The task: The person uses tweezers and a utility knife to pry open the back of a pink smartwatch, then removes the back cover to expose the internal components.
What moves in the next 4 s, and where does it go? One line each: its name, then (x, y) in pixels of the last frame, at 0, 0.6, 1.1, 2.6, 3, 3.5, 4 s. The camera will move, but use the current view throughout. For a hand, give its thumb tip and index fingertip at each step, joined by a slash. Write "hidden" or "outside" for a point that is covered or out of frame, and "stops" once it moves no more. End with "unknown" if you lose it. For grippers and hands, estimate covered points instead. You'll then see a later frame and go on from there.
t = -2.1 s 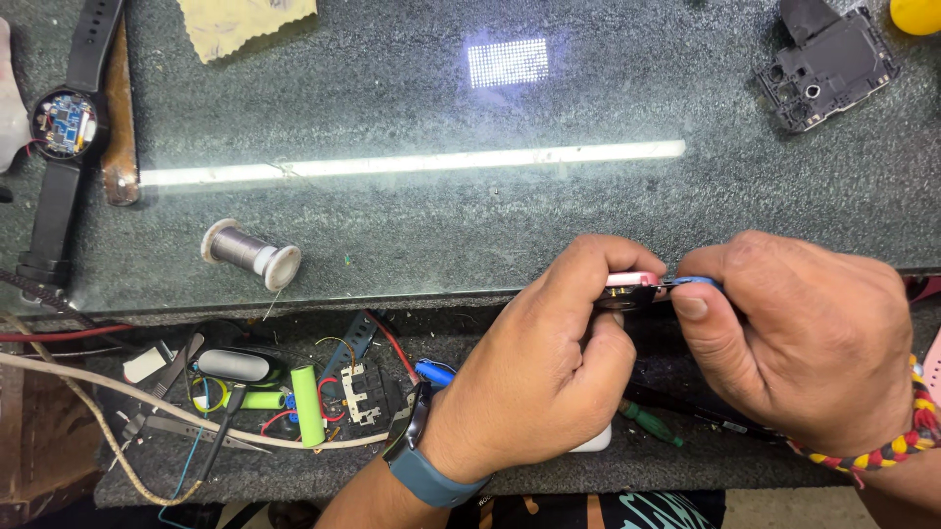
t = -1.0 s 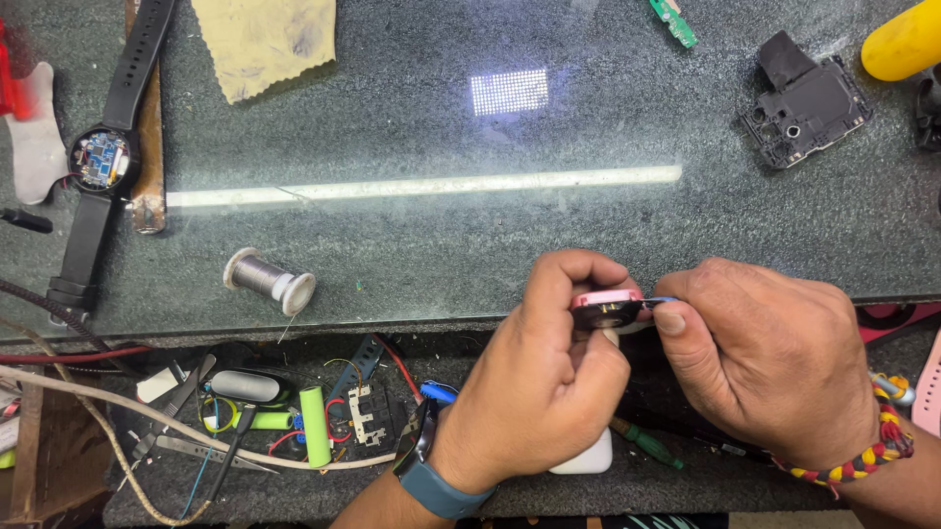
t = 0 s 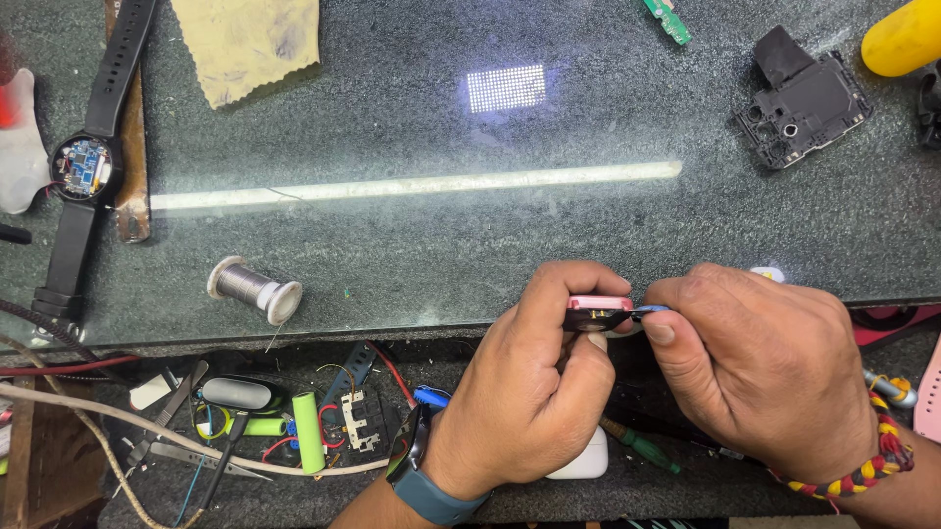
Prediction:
pink smartwatch body: (598, 312) (604, 318) (599, 326) (601, 326) (608, 337) (613, 347) (601, 362)
blue utility knife: (662, 310) (656, 319) (640, 323) (645, 326) (645, 337) (664, 353) (653, 380)
left hand: (594, 340)/(611, 287) (592, 347)/(611, 301) (582, 353)/(604, 312) (599, 350)/(603, 317) (609, 362)/(612, 332) (611, 374)/(629, 343) (605, 386)/(621, 371)
right hand: (644, 310)/(652, 308) (642, 312)/(659, 305) (641, 341)/(648, 333) (631, 327)/(646, 311) (649, 349)/(657, 350) (656, 371)/(665, 360) (637, 389)/(663, 367)

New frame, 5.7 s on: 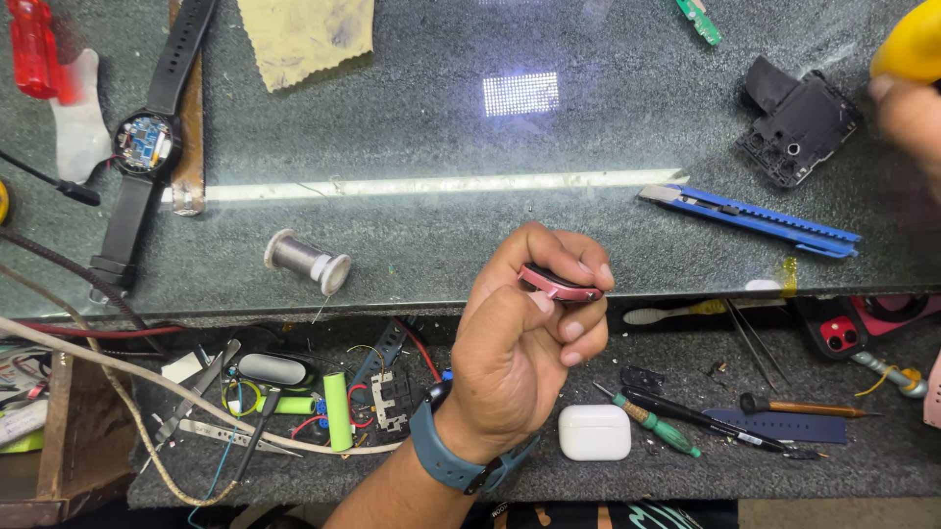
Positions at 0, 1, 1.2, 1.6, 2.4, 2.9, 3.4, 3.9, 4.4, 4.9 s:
pink smartwatch body: (559, 284) (562, 282) (565, 282) (560, 284) (568, 295) (569, 300) (569, 303) (568, 316) stops
blue utility knife: (756, 219) (756, 219) (756, 219) (756, 219) (717, 308) (699, 324) (698, 326) (630, 323) stops
yellow plastic bottle: (909, 44) (873, 36) (865, 34) (865, 34) (865, 34) (865, 34) (865, 34) (865, 34) (865, 34) hidden
left hand: (544, 300)/(564, 279) (545, 299)/(569, 276) (547, 298)/(571, 276) (538, 296)/(564, 276) (560, 311)/(582, 273) (563, 314)/(587, 280) (568, 327)/(588, 288) (578, 333)/(595, 314) stops

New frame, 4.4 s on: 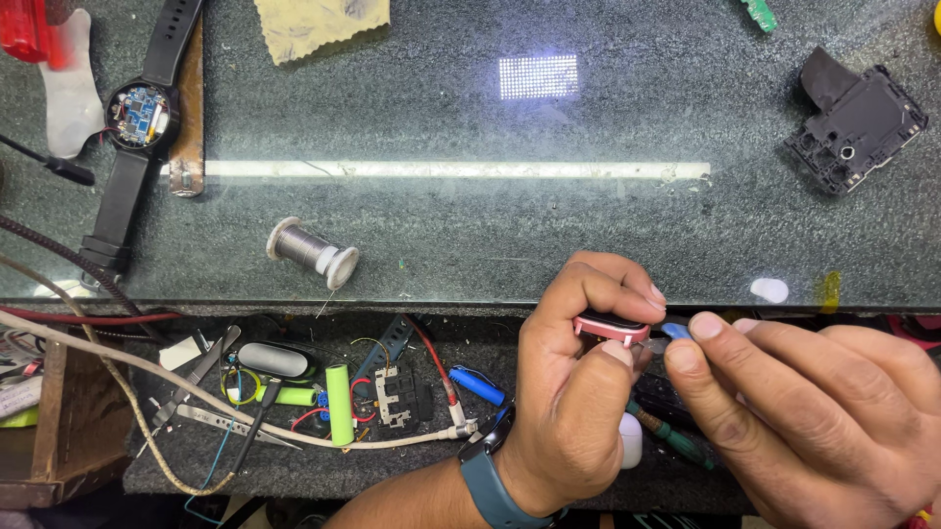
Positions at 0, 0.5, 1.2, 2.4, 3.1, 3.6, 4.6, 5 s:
blue utility knife: (681, 334) (676, 332) (677, 331) (671, 322) (667, 319) (753, 328) (663, 325) (667, 330)
left hand: (622, 344)/(648, 328) (615, 340)/(643, 323) (612, 343)/(640, 324) (609, 334)/(637, 316) (613, 341)/(641, 318) (623, 350)/(648, 318) (605, 338)/(630, 308) (602, 340)/(626, 309)
right hand: (707, 399)/(676, 351) (705, 384)/(669, 348) (691, 373)/(650, 341) (728, 383)/(668, 334) (706, 394)/(653, 331) (721, 385)/(663, 342) (709, 411)/(658, 344) (711, 396)/(671, 347)

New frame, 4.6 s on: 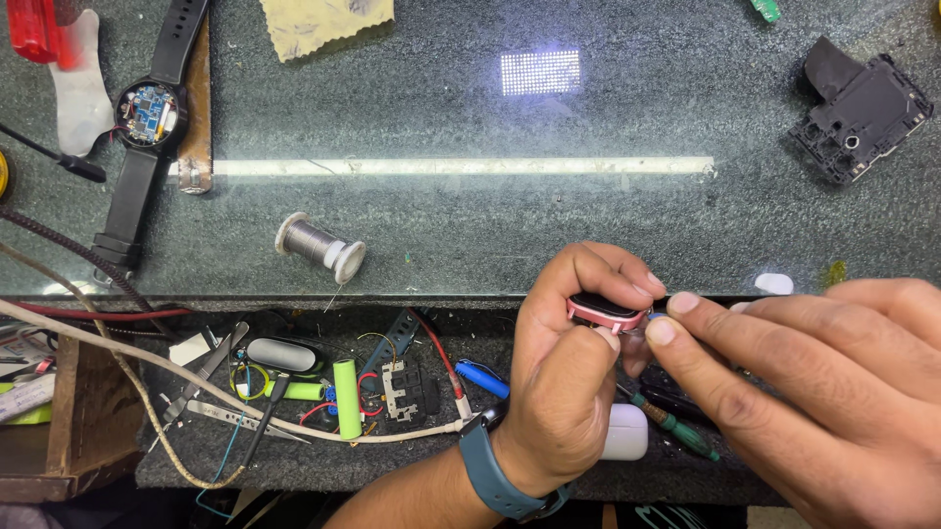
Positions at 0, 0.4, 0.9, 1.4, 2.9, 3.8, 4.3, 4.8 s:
blue utility knife: (663, 317) (667, 322) (669, 319) (661, 320) (653, 316) (685, 327) (672, 328) (723, 334)
right hand: (710, 402)/(657, 335) (711, 387)/(671, 338) (699, 389)/(669, 339) (688, 377)/(656, 338) (681, 383)/(658, 331) (722, 392)/(683, 342) (707, 388)/(661, 348) (699, 391)/(654, 340)

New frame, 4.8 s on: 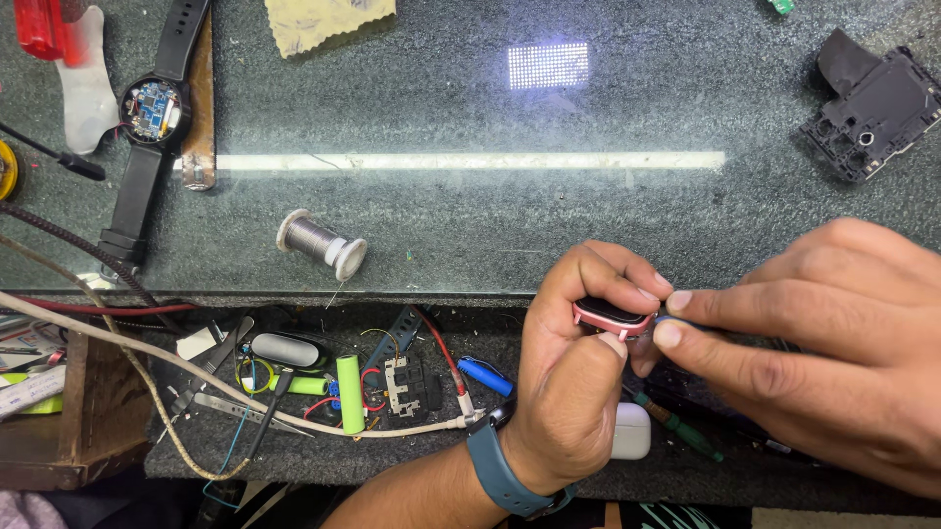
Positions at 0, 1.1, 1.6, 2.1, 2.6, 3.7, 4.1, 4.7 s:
pink smartwatch body: (613, 316) (606, 308) (606, 308) (609, 309) (617, 309) (711, 260) (713, 269) (734, 288)
blue utility knife: (728, 335) (754, 319) (698, 323) (698, 323) (745, 316) (787, 189) stops
left hand: (613, 337)/(638, 315) (602, 333)/(621, 303) (591, 336)/(618, 295) (595, 338)/(624, 307) (605, 336)/(639, 309) (676, 312)/(702, 216) (677, 302)/(717, 214) (710, 328)/(735, 245)
right hand: (704, 393)/(658, 340) (716, 365)/(680, 326) (695, 375)/(668, 326) (690, 368)/(672, 331) (719, 370)/(678, 327) (697, 305)/(758, 213) (744, 299)/(768, 233) (761, 301)/(780, 254)

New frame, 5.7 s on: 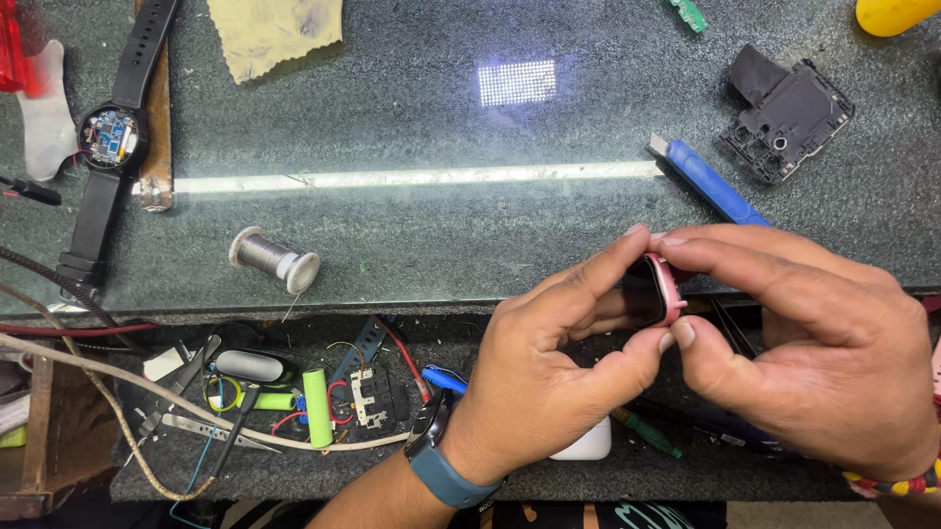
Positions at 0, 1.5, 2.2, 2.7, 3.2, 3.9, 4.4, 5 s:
pink smartwatch body: (660, 289) (597, 274) (604, 278) (616, 262) (601, 285) (610, 294) (602, 292) (577, 273)
left hand: (657, 343)/(642, 234) (568, 287)/(603, 211) (608, 332)/(589, 254) (594, 354)/(578, 265) (601, 360)/(583, 279) (615, 348)/(597, 253) (618, 340)/(594, 241) (601, 320)/(568, 231)
right hand: (674, 328)/(676, 238) (722, 300)/(715, 235) (627, 328)/(625, 273) (661, 296)/(649, 242) unknown

